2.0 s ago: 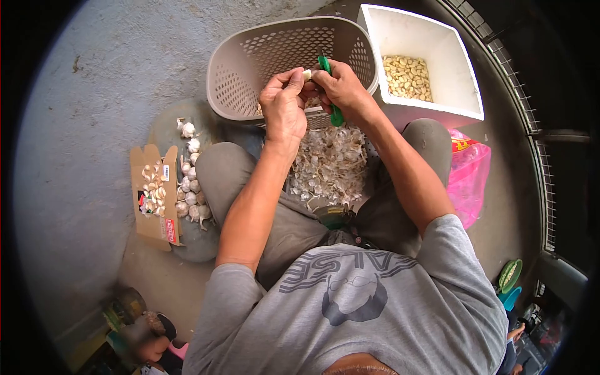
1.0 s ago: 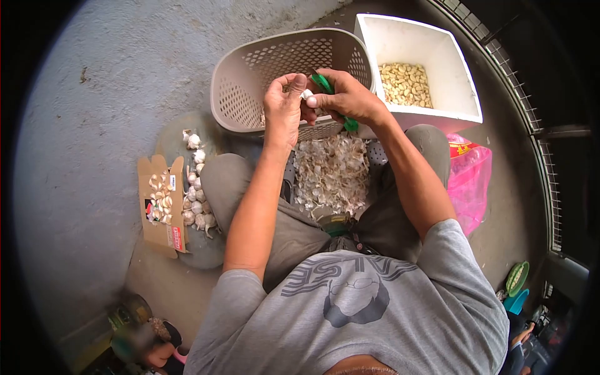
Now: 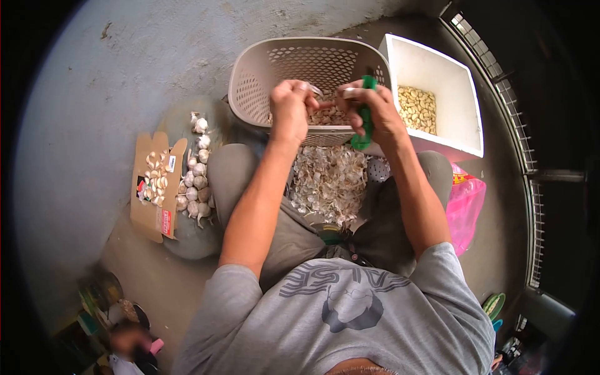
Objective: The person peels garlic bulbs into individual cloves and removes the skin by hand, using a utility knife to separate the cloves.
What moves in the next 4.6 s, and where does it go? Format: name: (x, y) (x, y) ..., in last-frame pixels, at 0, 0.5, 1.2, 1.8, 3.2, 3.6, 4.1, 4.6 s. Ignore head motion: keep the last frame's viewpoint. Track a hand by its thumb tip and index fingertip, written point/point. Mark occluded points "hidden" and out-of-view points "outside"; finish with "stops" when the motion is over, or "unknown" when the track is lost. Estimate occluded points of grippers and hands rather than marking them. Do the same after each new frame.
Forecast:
green utility knife: (366, 111) (379, 107) (368, 106) (375, 103) (367, 106) (372, 102) (362, 98) (358, 105)
garlic clove: (348, 92) (358, 91) (345, 103) (357, 100) (349, 92) (353, 95) (348, 108) (343, 112)
left hand: (304, 80)/(308, 84) (352, 131)/(353, 127) (336, 101)/(334, 103) (350, 151)/(352, 145) (337, 101)/(336, 109) (344, 113)/(339, 114) (340, 106)/(340, 111) (338, 109)/(342, 115)
right hand: (353, 94)/(343, 91) (366, 93)/(355, 83) (342, 112)/(347, 96) (353, 111)/(351, 93) (346, 97)/(344, 90) (350, 101)/(348, 91) (344, 112)/(339, 98) (345, 114)/(341, 102)

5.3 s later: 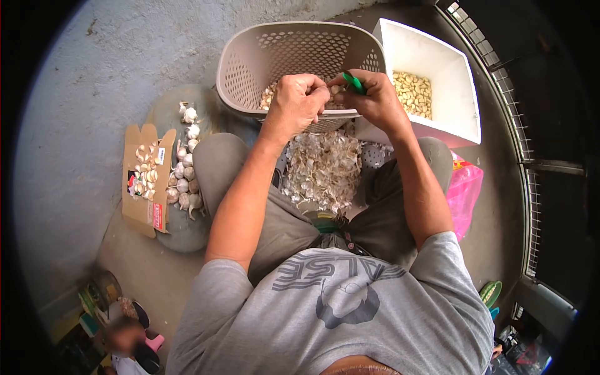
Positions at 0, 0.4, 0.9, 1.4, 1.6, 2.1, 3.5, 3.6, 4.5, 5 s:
green utility knife: (353, 82) (418, 71) (340, 99) (374, 64) (402, 89) (394, 96) stops
garlic clove: (336, 91) (399, 53) hidden hidden hidden hidden hidden hidden hidden hidden
pink mesh garlic bag: (465, 194) (465, 194) (465, 194) (465, 194) (465, 194) (465, 194) (453, 208) (462, 211) (461, 201) (461, 190)
left hand: (326, 92)/(327, 100) (336, 137)/(344, 134) (325, 137)/(329, 136) (338, 127)/(343, 123) (353, 123)/(349, 106) (252, 56)/(323, 54) (453, 258)/(464, 236) (453, 247)/(466, 224) (481, 215)/(478, 212) (482, 212)/(481, 204)
right hand: (335, 96)/(332, 84) (401, 54)/(402, 46) (321, 94)/(319, 80) (372, 73)/(373, 56) (396, 86)/(398, 71) (390, 93)/(397, 88) (451, 245)/(447, 230) (462, 233)/(458, 215) (458, 200)/(459, 200) (448, 190)/(450, 189)

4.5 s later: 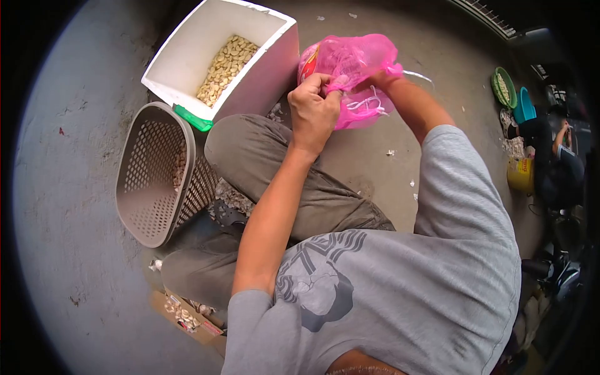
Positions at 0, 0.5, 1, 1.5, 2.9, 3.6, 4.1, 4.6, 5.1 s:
pink mesh garlic bag: (347, 77) (337, 67) (337, 71) (350, 81) stops
whole garlic bulb: hidden hidden hidden (359, 125) (163, 212) (158, 220) (156, 223) (157, 220) (161, 216)
left hand: (341, 82)/(337, 83) (335, 79)/(325, 76) (336, 95)/(333, 84) (335, 100)/(319, 76) (147, 197)/(162, 202) (141, 207)/(151, 212) (145, 208)/(153, 210) (141, 210)/(149, 212) (151, 201)/(160, 203)
right hand: (355, 74)/(357, 71) (344, 74)/(345, 70) (342, 75)/(341, 69) (363, 127)/(356, 108) (167, 213)/(175, 208) (165, 198)/(172, 198) (160, 232)/(173, 230) (162, 214)/(174, 214) (160, 224)/(176, 225)

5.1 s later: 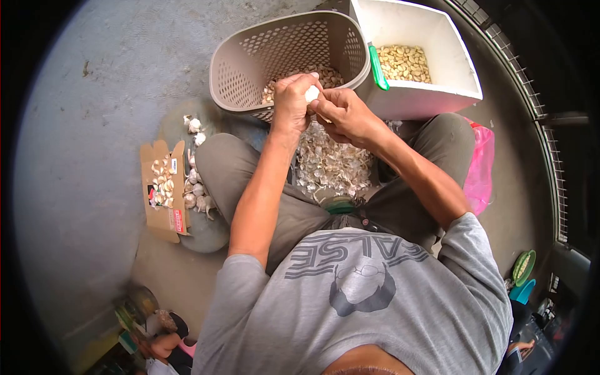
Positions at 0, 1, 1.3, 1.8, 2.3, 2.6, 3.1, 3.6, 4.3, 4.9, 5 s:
whole garlic bulb: (310, 94) (306, 89) (285, 161) (322, 99) (318, 101) (318, 112) (301, 95) (335, 94) (332, 87) (332, 86) (342, 72)
left hand: (314, 74)/(318, 86) (306, 70)/(310, 80) (307, 70)/(301, 84) (318, 83)/(326, 94) (314, 80)/(323, 88) (310, 81)/(319, 87) (276, 71)/(296, 80) (324, 75)/(333, 78) (318, 74)/(326, 79) (317, 78)/(323, 85) (324, 85)/(327, 86)
right hand: (311, 98)/(321, 117) (306, 100)/(314, 111) (296, 147)/(299, 146) (328, 105)/(327, 118) (332, 101)/(340, 96) (325, 103)/(337, 102) (330, 118)/(327, 107) (324, 102)/(333, 81) (315, 101)/(330, 81) (336, 87)/(336, 73) (351, 74)/(346, 64)

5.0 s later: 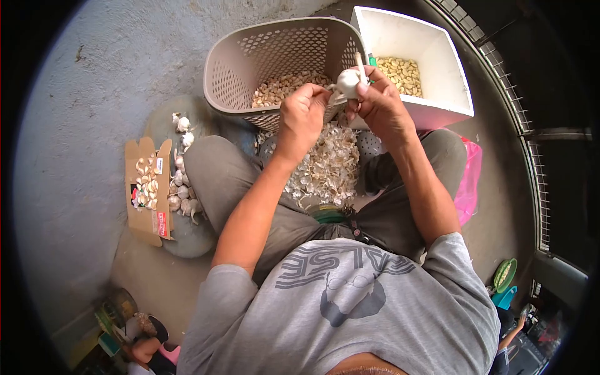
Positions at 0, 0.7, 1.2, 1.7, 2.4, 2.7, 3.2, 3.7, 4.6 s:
whole garlic bulb: (350, 83) (337, 101) (341, 103) (339, 105) (340, 104) (335, 96) (341, 94) (331, 106) (338, 111)
left hand: (328, 94)/(330, 95) (336, 99)/(338, 86) (332, 102)/(340, 98) (330, 102)/(336, 99) (318, 102)/(323, 96) (330, 102)/(331, 89) (316, 115)/(323, 111) (339, 118)/(332, 82) (335, 105)/(336, 97)
right hand: (360, 86)/(354, 75) (331, 111)/(330, 89) (334, 108)/(340, 95) (336, 108)/(337, 98) (349, 109)/(341, 91) (345, 98)/(332, 82) (346, 97)/(338, 81) (341, 101)/(342, 96) (346, 88)/(340, 88)

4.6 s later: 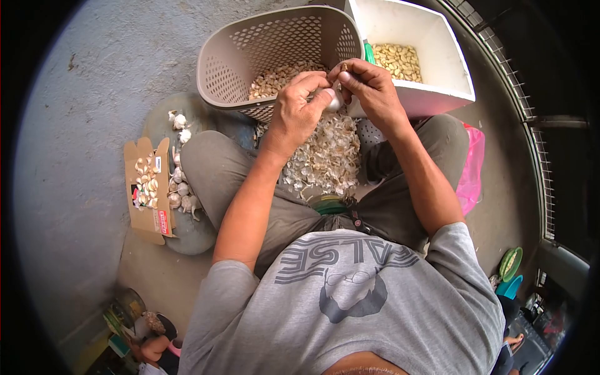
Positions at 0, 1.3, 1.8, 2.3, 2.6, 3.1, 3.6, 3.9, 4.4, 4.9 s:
whole garlic bulb: (332, 98) (330, 86) (331, 90) (332, 92) (334, 98) (333, 90) (336, 89) (335, 94) (348, 92) (336, 91)
left hand: (329, 92)/(329, 84) (300, 78)/(302, 82) (319, 89)/(319, 86) (319, 90)/(317, 85) (313, 86)/(311, 82) (328, 90)/(326, 82) (326, 93)/(324, 88) (321, 93)/(319, 92) (306, 98)/(306, 95) (322, 97)/(321, 99)
right hand: (338, 74)/(332, 74) (334, 94)/(324, 70) (325, 98)/(321, 79) (326, 101)/(324, 79) (333, 108)/(326, 89) (328, 103)/(318, 81) (326, 103)/(328, 81) (324, 109)/(329, 82) (354, 104)/(340, 75) (335, 98)/(325, 75)

